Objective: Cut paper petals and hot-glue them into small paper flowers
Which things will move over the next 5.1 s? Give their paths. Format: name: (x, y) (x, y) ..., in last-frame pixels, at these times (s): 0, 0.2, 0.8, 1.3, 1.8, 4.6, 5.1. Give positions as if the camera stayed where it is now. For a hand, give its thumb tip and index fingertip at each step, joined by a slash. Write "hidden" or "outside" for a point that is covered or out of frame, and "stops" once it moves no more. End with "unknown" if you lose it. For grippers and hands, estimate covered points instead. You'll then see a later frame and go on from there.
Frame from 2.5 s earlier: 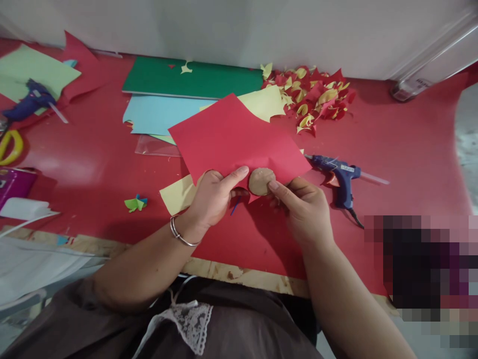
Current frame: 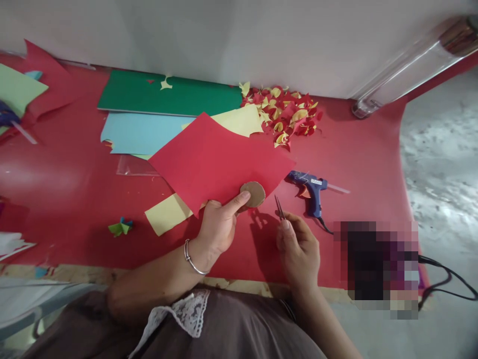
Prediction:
red paper sheet: (217, 163) (220, 163) (222, 168) (228, 169) (231, 168) hidden hidden
large cardboard disc: (252, 194) (256, 198) (260, 205) (259, 206) (259, 208) hidden hidden
thread snips: (282, 214) (274, 217) (276, 215) (275, 216) (275, 217) (277, 226) (276, 227)
left hand: (252, 192)/(245, 196) (255, 194)/(252, 197) (259, 201)/(258, 203) stops
right hand: (282, 221)/(278, 217) (277, 220)/(270, 221) (278, 219)/(273, 226) (278, 219)/(273, 227) (278, 221)/(271, 229) (278, 228)/(278, 238) (276, 228)/(278, 241)

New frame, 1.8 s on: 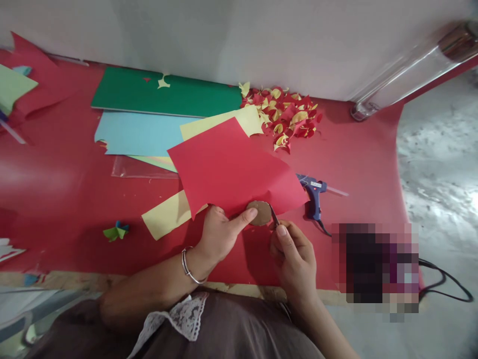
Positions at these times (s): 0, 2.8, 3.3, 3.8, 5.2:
red paper sheet: (232, 171) hidden hidden (254, 175) (259, 170)
large cardboard disc: (259, 212) hidden hidden (255, 230) (250, 214)
thread snips: (276, 221) (278, 230) (276, 231) (273, 226) (274, 220)
right hand: (279, 226)/(272, 233) (279, 232)/(278, 242) (276, 232)/(278, 245) (264, 231)/(267, 230) (276, 223)/(269, 235)

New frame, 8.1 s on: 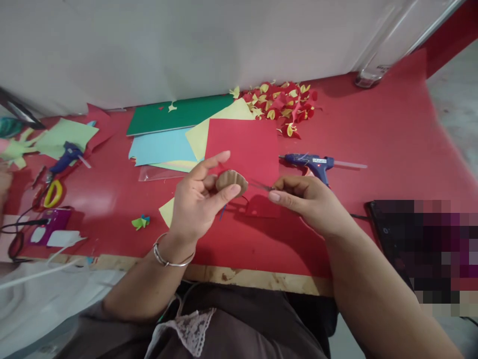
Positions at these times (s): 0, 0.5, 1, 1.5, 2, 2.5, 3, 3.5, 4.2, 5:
large cardboard disc: (232, 183) (255, 198) (243, 187) (243, 186) (245, 186) (244, 186) (244, 187) (244, 188) (244, 189) (251, 196)
thread snips: (270, 188) (272, 184) (268, 178) (261, 184) (263, 186) stops
left hand: (243, 189)/(230, 156) (266, 203)/(251, 172) (255, 188)/(243, 185) (252, 186)/(245, 182) (255, 189)/(247, 185) (253, 189)/(249, 184) (253, 191)/(251, 185) (253, 192)/(253, 188) (254, 192)/(253, 189) (263, 202)/(256, 189)
right hand: (264, 193)/(274, 204) (257, 192)/(264, 191) (259, 182)/(267, 189) (257, 186)/(266, 199) (261, 184)/(269, 203) (261, 185)/(270, 202) (261, 185)/(277, 204) (260, 186)/(272, 203) (258, 188)/(268, 203) (253, 192)/(267, 199)

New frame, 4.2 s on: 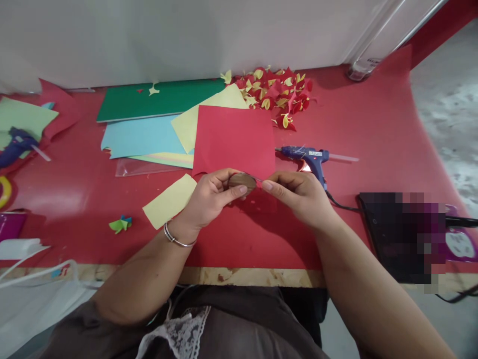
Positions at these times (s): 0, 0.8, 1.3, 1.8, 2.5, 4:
large cardboard disc: (242, 183) (249, 192) (252, 190) (248, 182) (249, 185) hidden
thread snips: (261, 182) (264, 182) (266, 184) (269, 175) (263, 181) (295, 203)
left hand: (254, 187)/(251, 183) (263, 198)/(254, 184) (265, 198)/(250, 181) (256, 182)/(249, 183) (257, 186)/(250, 187) (243, 185)/(222, 208)
right hand: (258, 183)/(267, 198) (253, 188)/(265, 194) (253, 192)/(266, 195) (261, 180)/(268, 187) (259, 184)/(268, 198) (284, 203)/(294, 207)

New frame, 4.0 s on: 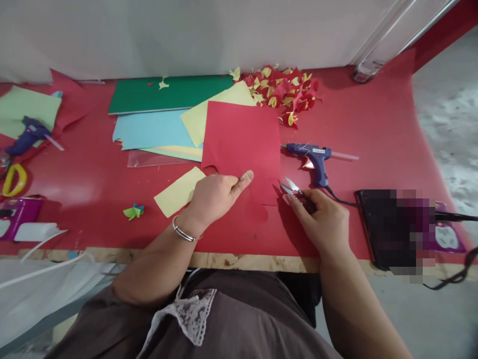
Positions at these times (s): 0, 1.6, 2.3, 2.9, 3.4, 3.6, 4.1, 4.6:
yellow paper sheet with scalloped cutouts: (207, 105) (215, 104) (163, 51) (213, 84) (205, 87) (207, 88) (210, 83) (222, 94)
small cardboard disc: (216, 178) (216, 178) (216, 178) (216, 178) (216, 178) (216, 178) (217, 178) (267, 137)
left hand: (251, 178)/(230, 199) (198, 125)/(188, 109) (151, 72)/(144, 67) (199, 130)/(188, 131) (202, 131)/(196, 129) (204, 131)/(197, 129) (203, 129)/(198, 129) (206, 133)/(205, 128)
right hand: (288, 196)/(297, 200) (287, 196)/(298, 203) (287, 197)/(297, 201) (290, 200)/(304, 200) (237, 189)/(235, 182) (236, 186)/(237, 180) (216, 177)/(221, 180) (283, 134)/(274, 139)

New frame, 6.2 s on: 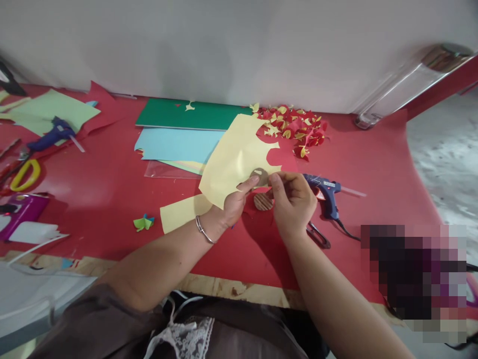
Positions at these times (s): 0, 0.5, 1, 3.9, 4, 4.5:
thread snips: (317, 233) (313, 227) (309, 221) (296, 210) stops
yellow paper sheet with scalloped cutouts: (235, 162) (232, 160) (230, 158) (259, 173) (262, 175) (281, 167)
small cardboard disc: (259, 177) (254, 175) (255, 175) (277, 201) stops
left hand: (262, 174)/(261, 177) (254, 171)/(251, 174) (256, 172)/(249, 175) (277, 198)/(273, 207) (280, 197)/(276, 207) (284, 198)/(269, 206)
right hand: (274, 175)/(273, 180) (283, 189)/(284, 199) (306, 225)/(308, 229) (295, 217)/(292, 228) stops

